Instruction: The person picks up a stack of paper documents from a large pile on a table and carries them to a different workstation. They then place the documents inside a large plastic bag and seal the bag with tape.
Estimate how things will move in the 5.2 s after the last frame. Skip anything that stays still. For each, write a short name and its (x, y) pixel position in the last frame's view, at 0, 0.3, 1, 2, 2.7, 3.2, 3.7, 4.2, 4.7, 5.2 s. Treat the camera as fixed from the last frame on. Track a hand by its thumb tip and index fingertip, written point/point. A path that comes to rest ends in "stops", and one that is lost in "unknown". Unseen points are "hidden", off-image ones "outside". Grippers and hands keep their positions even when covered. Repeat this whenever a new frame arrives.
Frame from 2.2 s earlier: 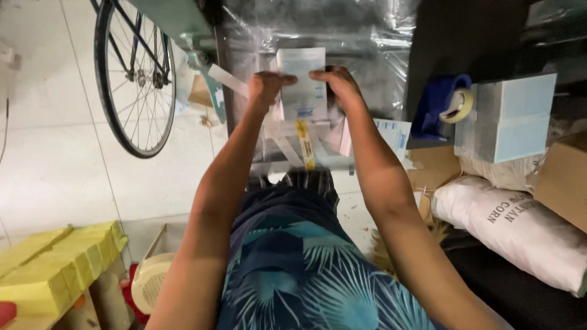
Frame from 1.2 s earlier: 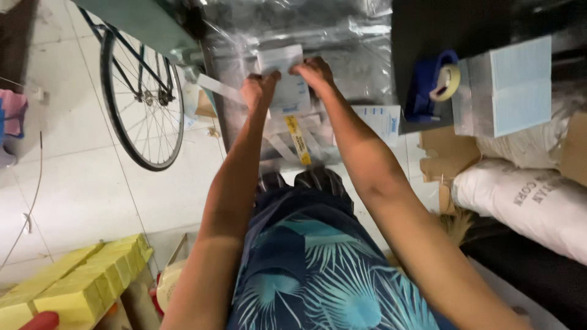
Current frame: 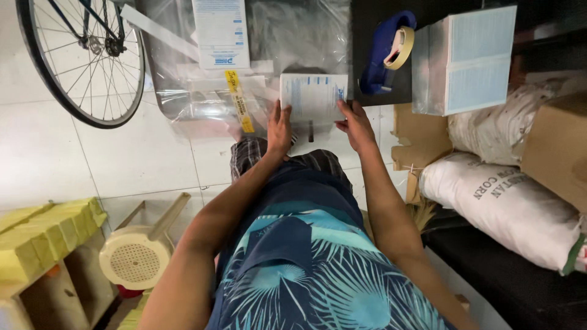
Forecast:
stack of white forms with blue print: (314, 97) (315, 102) (312, 84) (304, 86) (305, 106) (311, 79) (307, 79) (291, 31) (281, 26) (272, 31)
left hand: (287, 113)/(290, 103) (290, 114)/(283, 107) (287, 108)/(273, 67) (313, 116)/(268, 73) (310, 100)/(290, 83) (301, 103)/(288, 63) (285, 104)/(279, 59) (214, 26)/(186, 13) (221, 52)/(205, 30) (215, 55)/(204, 29)
right hand: (340, 100)/(344, 101) (330, 106)/(346, 103) (330, 102)/(343, 70) (309, 111)/(324, 64) (308, 97)/(320, 84) (310, 97)/(327, 60) (314, 93)/(325, 56) (309, 39)/(309, 36) (280, 21)/(289, 21) (272, 24)/(285, 25)

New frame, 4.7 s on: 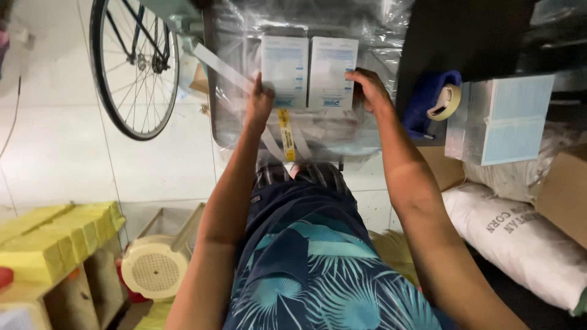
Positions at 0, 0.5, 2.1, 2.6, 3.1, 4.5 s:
left hand: (275, 92)/(261, 70) (272, 97)/(263, 71) (310, 100)/(318, 94) (267, 89)/(244, 69) (268, 91)/(255, 61) (310, 103)/(318, 106)
right hand: (333, 69)/(339, 67) (328, 73)/(335, 71) (311, 49)/(318, 44) (330, 86)/(351, 72) (332, 86)/(344, 74) (309, 48)/(320, 32)

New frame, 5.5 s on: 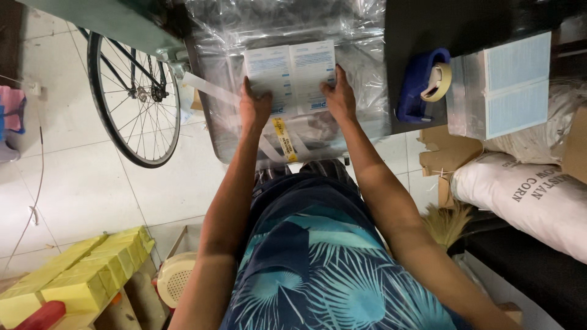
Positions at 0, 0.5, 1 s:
left hand: (271, 94)/(246, 77) (261, 85)/(262, 80) (257, 83)/(257, 78)
right hand: (318, 84)/(334, 64) (322, 72)/(335, 73) (318, 69)/(334, 71)

